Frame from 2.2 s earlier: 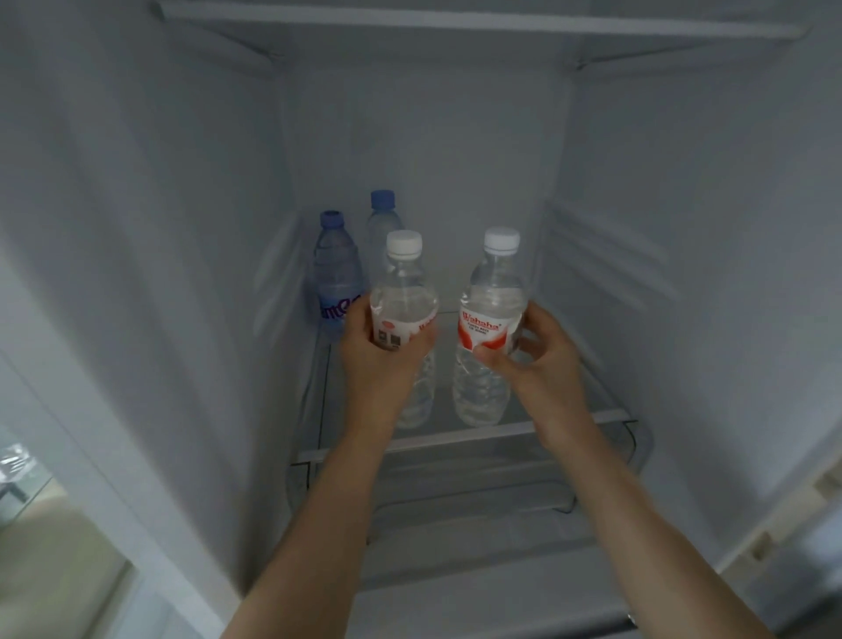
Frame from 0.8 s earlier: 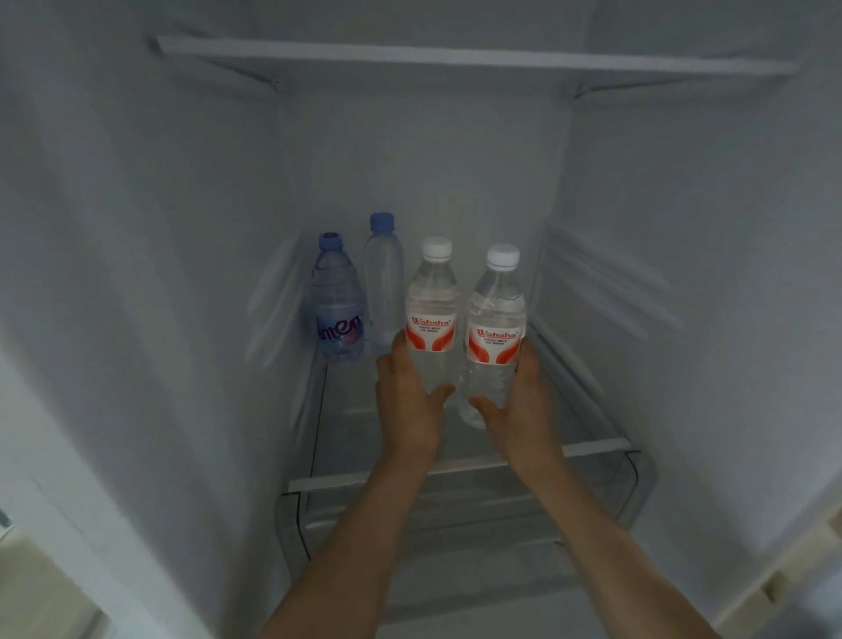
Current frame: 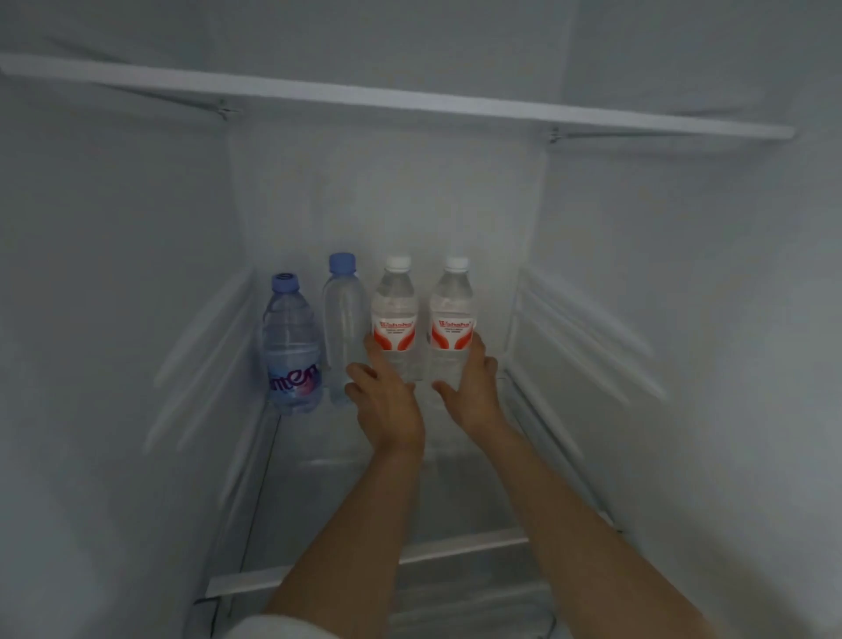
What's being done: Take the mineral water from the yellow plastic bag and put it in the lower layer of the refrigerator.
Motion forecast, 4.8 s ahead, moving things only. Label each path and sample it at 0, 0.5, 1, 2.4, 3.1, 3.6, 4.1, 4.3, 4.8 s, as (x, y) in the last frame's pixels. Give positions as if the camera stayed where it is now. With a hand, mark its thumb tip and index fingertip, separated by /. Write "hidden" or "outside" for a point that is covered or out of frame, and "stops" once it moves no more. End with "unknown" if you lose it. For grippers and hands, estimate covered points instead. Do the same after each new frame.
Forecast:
left hand: (412, 391)/(364, 345) (418, 384)/(372, 345) (420, 404)/(382, 357) unknown
right hand: (437, 386)/(470, 330) (434, 379)/(456, 336) (442, 423)/(466, 391) unknown

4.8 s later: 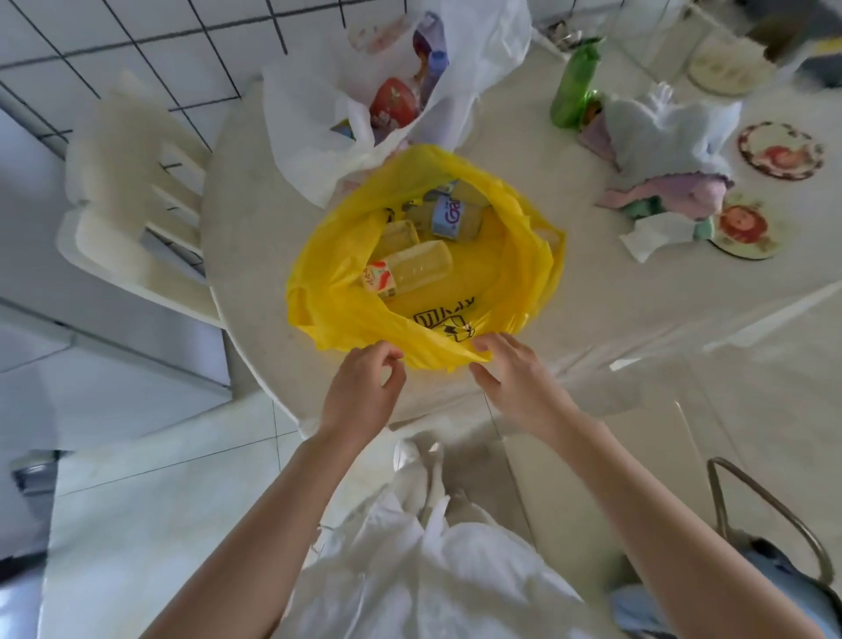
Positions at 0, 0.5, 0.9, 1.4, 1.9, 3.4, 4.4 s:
clear water bottle with white cap and red-white label: (401, 270) (401, 270) (401, 270) (399, 264) (405, 281) (419, 292) (361, 381)
blue-capped Ganten water bottle with blue label: (449, 216) (449, 216) (449, 216) (443, 211) (468, 245) (469, 265) (429, 327)
left hand: (399, 362)/(401, 355) (366, 297)/(365, 299) (343, 300)/(332, 266) (386, 278)/(378, 256) (389, 295)/(392, 267) (431, 261)/(405, 289) (388, 372)/(341, 363)
right hand: (472, 368)/(476, 348) (421, 272)/(421, 250) (440, 232)/(440, 206) (452, 227)/(448, 195) (471, 269)/(478, 231) (459, 278)/(480, 255) (428, 369)/(431, 323)

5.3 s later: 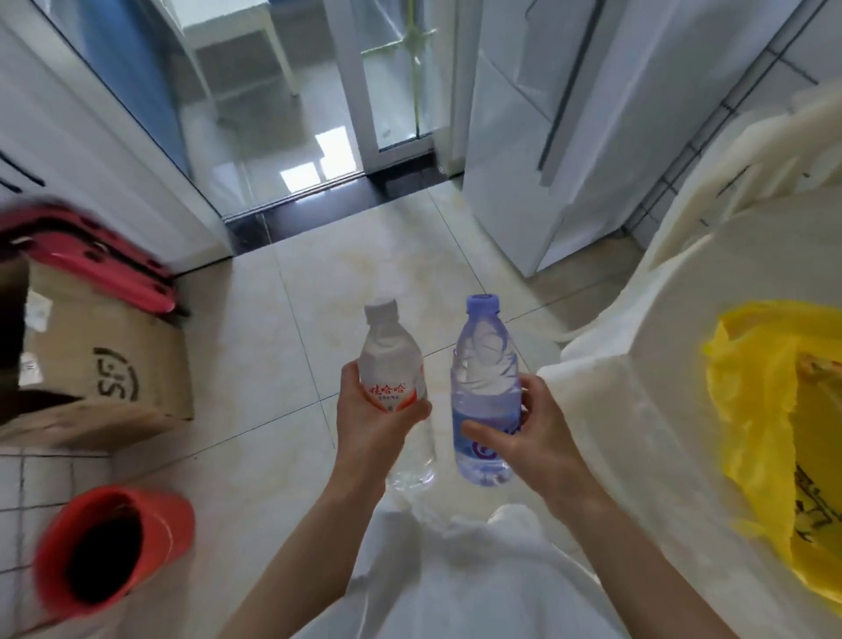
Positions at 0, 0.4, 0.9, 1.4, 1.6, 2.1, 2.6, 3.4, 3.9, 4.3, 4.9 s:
clear water bottle with white cap and red-white label: (396, 395) (244, 329) (258, 180) (304, 33) outside outside outside outside outside outside outside
blue-capped Ganten water bottle with blue label: (485, 393) (353, 329) (339, 195) (372, 57) (388, 30) outside outside outside outside outside outside
left hand: (436, 402)/(385, 359) (292, 336)/(246, 304) (298, 201)/(258, 172) (337, 61)/(305, 32) (352, 28)/(328, 0) outside outside outside outside outside outside
right hand: (462, 428)/(496, 378) (322, 358)/(363, 316) (313, 211)/(346, 179) (346, 63)/(377, 39) (360, 34)/(393, 15) outside outside outside outside outside outside

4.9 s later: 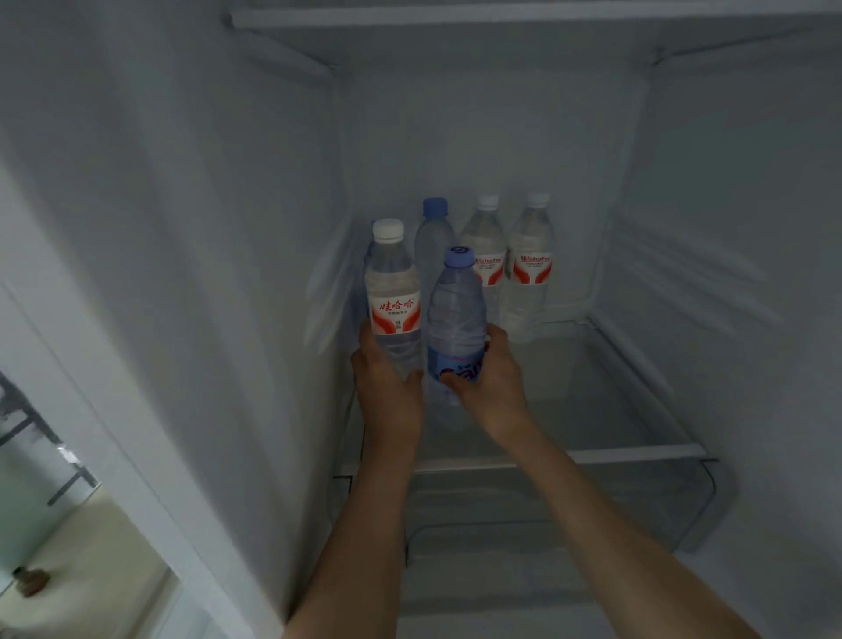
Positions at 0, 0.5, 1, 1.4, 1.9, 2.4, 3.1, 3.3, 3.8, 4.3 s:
clear water bottle with white cap and red-white label: (393, 308) (388, 293) (386, 290) (386, 290) (386, 290) hidden hidden hidden hidden hidden
blue-capped Ganten water bottle with blue label: (455, 327) (442, 305) (437, 299) (437, 299) (437, 299) hidden hidden hidden hidden hidden
left hand: (420, 369)/(374, 318) (408, 340)/(387, 321) (402, 394)/(376, 348) (464, 491)/(461, 459) outside unknown
right hand: (440, 375)/(470, 328) (432, 348)/(462, 309) (457, 367)/(487, 332) (521, 485)/(532, 438) outside unknown

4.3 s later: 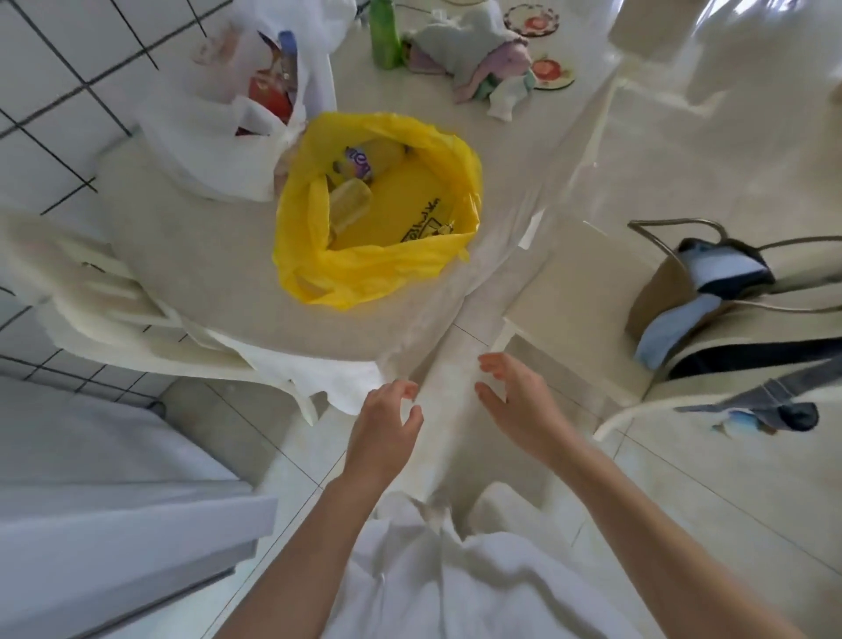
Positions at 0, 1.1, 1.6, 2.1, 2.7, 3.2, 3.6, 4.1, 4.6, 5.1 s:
clear water bottle with white cap and red-white label: (343, 207) (343, 207) (343, 207) (329, 226) (345, 225) (371, 230) (373, 175) (362, 156) (366, 187) (370, 200)
blue-capped Ganten water bottle with blue-pink label: (364, 161) (364, 161) (364, 161) (365, 172) (372, 169) (394, 162) (380, 134) (399, 131) (393, 150) (396, 156)
left hand: (414, 406)/(417, 390) (374, 227)/(346, 193) (335, 235)/(308, 204) (314, 246)/(292, 230) (338, 259)/(308, 238) (346, 272)/(332, 271) (358, 199)/(337, 201) (369, 153)/(350, 142) (391, 184)/(336, 172) (395, 185)/(356, 203)
right hand: (479, 384)/(481, 361) (405, 142)/(387, 116) (386, 147)/(361, 125) (405, 157)/(373, 140) (409, 159)/(406, 152) (423, 158)/(429, 151) (404, 127)/(399, 115) (406, 119)/(396, 110) (399, 162)/(385, 124) (400, 171)/(389, 140)

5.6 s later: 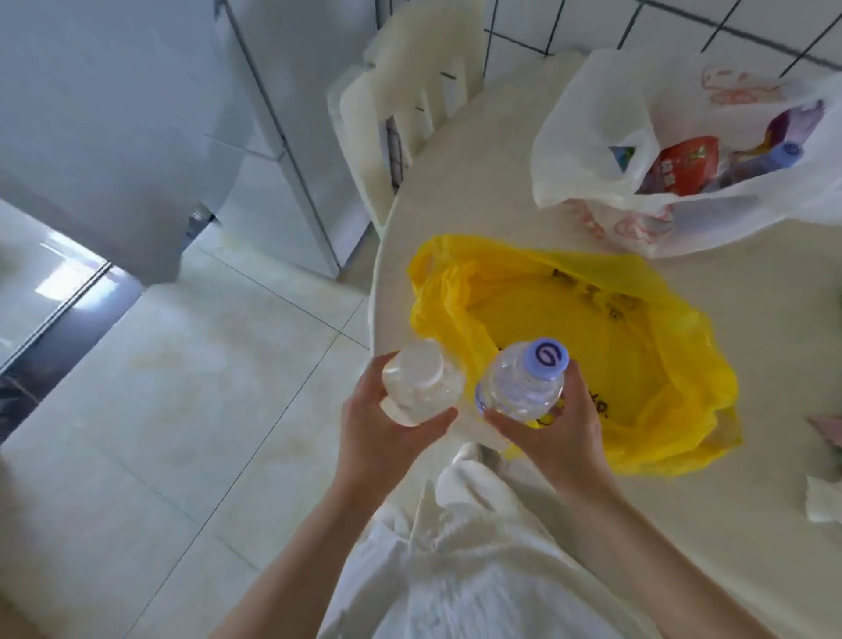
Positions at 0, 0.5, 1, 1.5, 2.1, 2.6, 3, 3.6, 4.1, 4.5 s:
clear water bottle with white cap and red-white label: (422, 382) (49, 623) outside outside outside outside outside outside outside outside
blue-capped Ganten water bottle with blue-pink label: (521, 382) (207, 539) outside outside outside outside outside outside outside outside
left hand: (459, 411)/(416, 359) (124, 631)/(41, 619) outside outside outside outside outside outside outside outside
right hand: (479, 415)/(532, 355) (157, 614)/(200, 518) outside outside outside outside outside outside outside outside

